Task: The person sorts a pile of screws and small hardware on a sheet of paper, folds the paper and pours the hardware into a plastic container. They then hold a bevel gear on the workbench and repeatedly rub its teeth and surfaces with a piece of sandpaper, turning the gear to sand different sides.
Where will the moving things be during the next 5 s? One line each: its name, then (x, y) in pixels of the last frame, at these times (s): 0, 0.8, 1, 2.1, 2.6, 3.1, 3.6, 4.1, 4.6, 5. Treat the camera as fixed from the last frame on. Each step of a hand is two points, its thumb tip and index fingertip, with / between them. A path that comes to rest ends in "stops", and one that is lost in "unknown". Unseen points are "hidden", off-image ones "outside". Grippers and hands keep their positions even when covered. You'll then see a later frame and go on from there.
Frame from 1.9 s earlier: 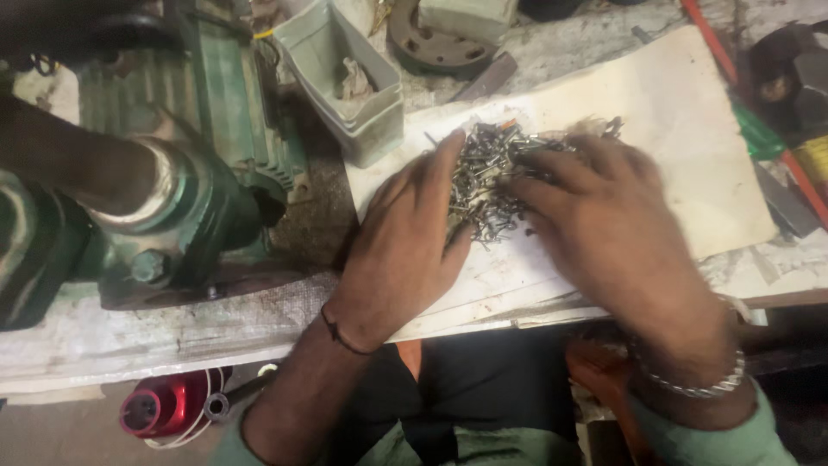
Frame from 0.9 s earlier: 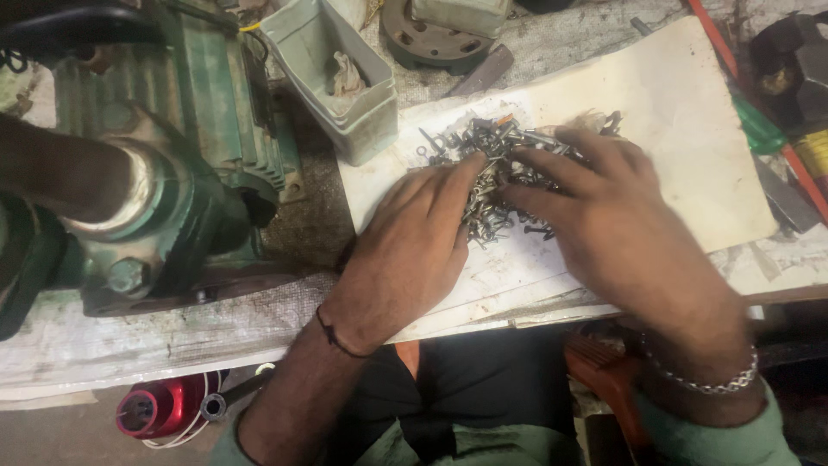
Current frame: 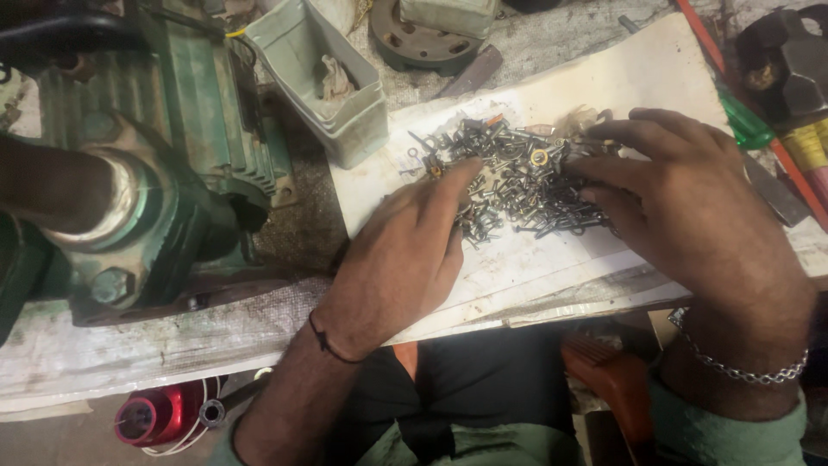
pile of screws and small hardware: (521, 179) (490, 177) (494, 179) (504, 179) (527, 173) (489, 180) (525, 183) (511, 189) (509, 185) (518, 183)
left hand: (455, 238)/(470, 160) (467, 237)/(449, 139) (466, 227)/(440, 125) (408, 207)/(380, 127) (429, 229)/(429, 139) (435, 233)/(445, 166) (438, 236)/(443, 167) (428, 229)/(447, 169) (455, 251)/(472, 171) (463, 254)/(494, 185)
right hand: (591, 206)/(581, 168) (496, 215)/(484, 154) (534, 230)/(522, 194) (547, 249)/(535, 206) (514, 272)/(477, 221) (490, 228)/(509, 155) (479, 318)/(486, 239) (582, 230)/(554, 169) (553, 214)/(551, 174) (562, 172)/(566, 129)

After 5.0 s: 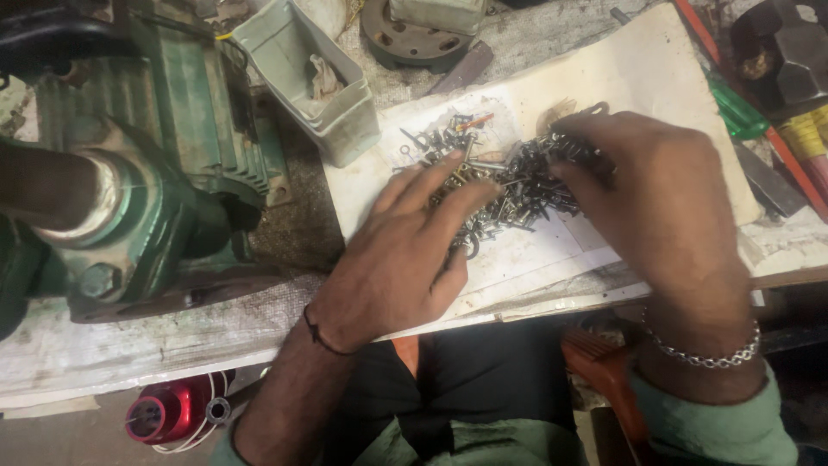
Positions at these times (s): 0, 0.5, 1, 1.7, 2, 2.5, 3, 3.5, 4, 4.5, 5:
pile of screws and small hardware: (511, 179) (530, 177) (523, 176) (525, 176) (524, 177) (498, 168) (480, 159) (496, 181) (502, 181) (519, 179) (516, 178)
left hand: (458, 250)/(487, 180) (473, 257)/(487, 187) (465, 257)/(487, 195) (463, 258)/(486, 191) (461, 255)/(489, 191) (470, 254)/(483, 182) (464, 243)/(466, 173) (432, 210)/(426, 188) (427, 212)/(440, 156) (421, 223)/(445, 179) (458, 247)/(484, 181)
right hand: (556, 167)/(559, 123) (617, 153)/(644, 119) (607, 238)/(625, 207) (636, 170)/(642, 147) (600, 189)/(600, 153) (511, 207)/(506, 181) (491, 208)/(503, 171) (582, 183)/(581, 155) (565, 211)/(566, 151) (627, 139)/(639, 120) (566, 189)/(566, 149)

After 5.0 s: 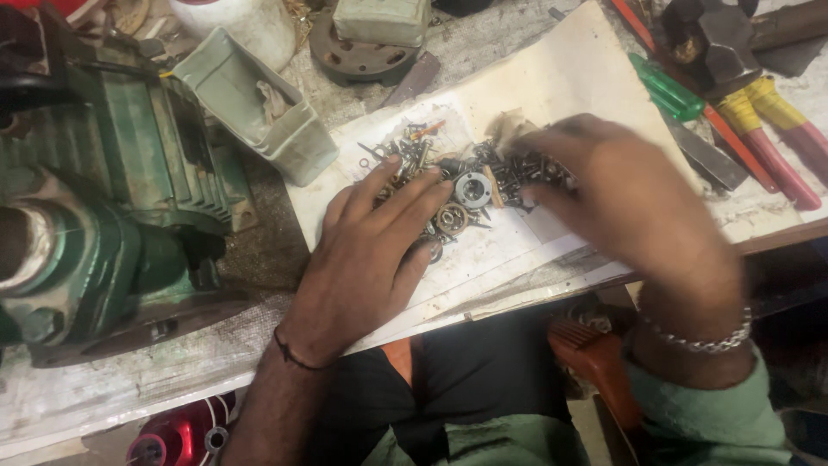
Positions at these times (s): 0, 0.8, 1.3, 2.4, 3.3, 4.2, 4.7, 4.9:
left hand: (430, 252)/(446, 185) (432, 254)/(444, 217) stops
right hand: (529, 184)/(524, 145) (578, 157)/(540, 149) (549, 164)/(550, 145) (591, 118)/(599, 105) (581, 107)/(589, 82) (592, 112)/(589, 79) (571, 123)/(559, 95) (572, 131)/(572, 99)

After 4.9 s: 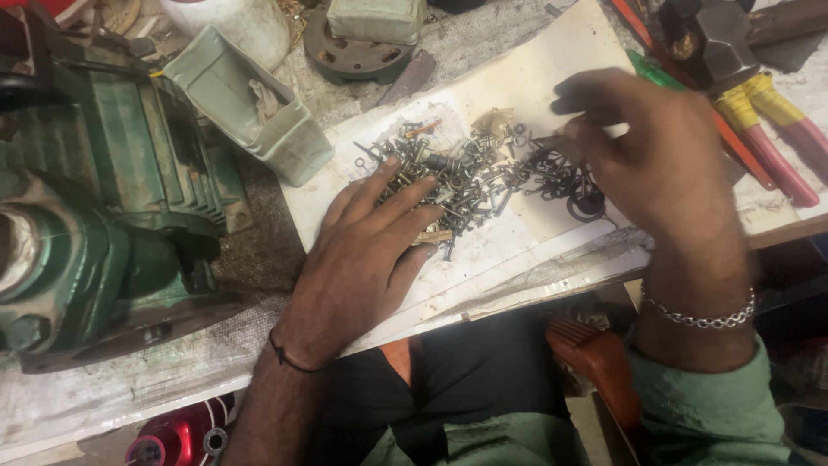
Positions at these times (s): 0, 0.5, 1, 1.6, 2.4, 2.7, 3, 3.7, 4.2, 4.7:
pile of screws and small hardware: (479, 177) (469, 177) (466, 181) (484, 174) (477, 171) (446, 180) (458, 181) (470, 171) (465, 172) (467, 179)
left hand: (426, 254)/(436, 212) (430, 254)/(442, 185) (433, 251)/(439, 190) (432, 254)/(440, 189) (423, 245)/(436, 191) (409, 243)/(421, 187) (393, 226)/(409, 180) (424, 276)/(403, 215) (413, 327)/(415, 300) (399, 279)/(394, 260)
right hand: (570, 128)/(570, 97) (519, 168)/(511, 143) (510, 188)/(490, 152) (603, 202)/(603, 116) (542, 163)/(528, 133) (475, 225)/(462, 196) (517, 199)/(505, 174) (579, 161)/(552, 126) (500, 90)/(466, 43) (550, 208)/(483, 96)

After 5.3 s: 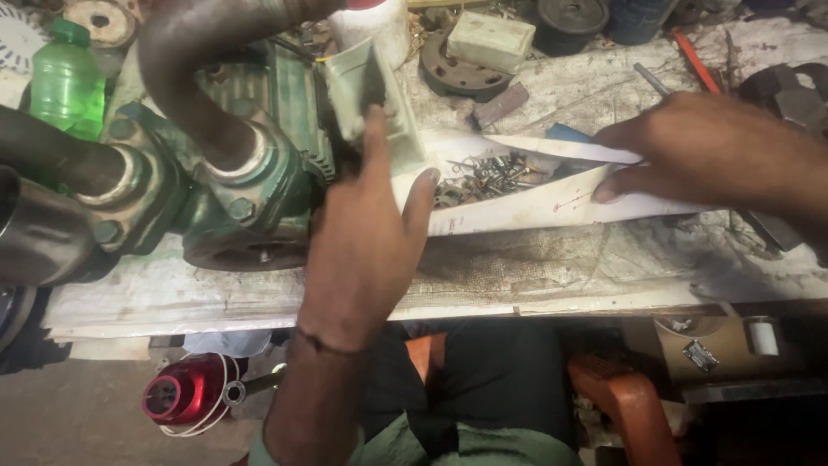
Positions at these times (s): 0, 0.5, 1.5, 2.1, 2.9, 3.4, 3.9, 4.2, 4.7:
pile of screws and small hardware: (492, 179) hidden hidden (592, 78) (497, 137) (502, 151) (496, 153) (469, 155) (460, 159)
stained white paper sheet: (550, 188) (622, 139) (676, 73) (637, 47) (612, 53) (620, 45) (680, 15) (721, 56) (721, 56)
gray plastic container: (371, 104) (417, 92) (477, 159) (492, 153) (492, 144) (495, 141) (491, 142) (481, 159) (473, 162)
left hand: (427, 180)/(373, 122) (417, 81)/(377, 98) (526, 199)/(452, 54) (554, 167)/(476, 85) (554, 168)/(473, 106) (544, 165)/(468, 104) (545, 171)/(494, 119) (501, 144)/(490, 139) (481, 147)/(487, 135)
right hand: (615, 193)/(609, 161) (690, 147)/(685, 135) (574, 367)/(571, 360) (574, 361)/(572, 361) (576, 355)/(573, 361) (583, 351)/(575, 350) (625, 287)/(613, 277) (620, 170)/(595, 160) (542, 225)/(533, 203)

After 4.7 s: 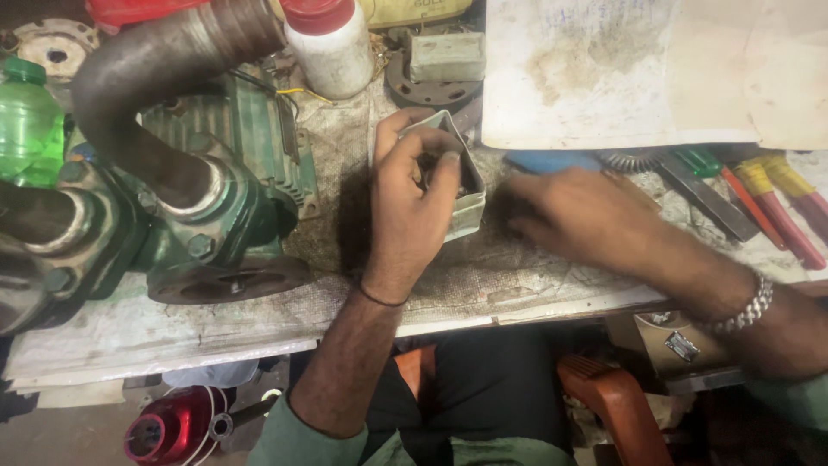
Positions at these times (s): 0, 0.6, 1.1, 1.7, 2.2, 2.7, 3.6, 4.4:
pile of screws and small hardware: (433, 172) (418, 181) (409, 189) (427, 183) (437, 172) (434, 191) (442, 161) (439, 168)
stained white paper sheet: (660, 71) (660, 71) (660, 71) (660, 71) (660, 71) (660, 71) (666, 56) (692, 63)
gray plastic container: (444, 175) (422, 180) (420, 182) (425, 183) (441, 175) (437, 192) (447, 161) (442, 166)
left hand: (451, 160)/(455, 148) (417, 181)/(390, 120) (401, 176)/(389, 112) (414, 177)/(398, 126) (436, 164)/(398, 109) (484, 188)/(398, 100) (483, 186)/(404, 108) (478, 193)/(394, 105)
right hand: (518, 231)/(507, 210) (485, 224)/(478, 196) (514, 149)/(499, 154) (474, 167)/(483, 159) (458, 120)/(463, 106) (428, 160)/(404, 136) (608, 164)/(607, 145) (705, 100)/(710, 97)

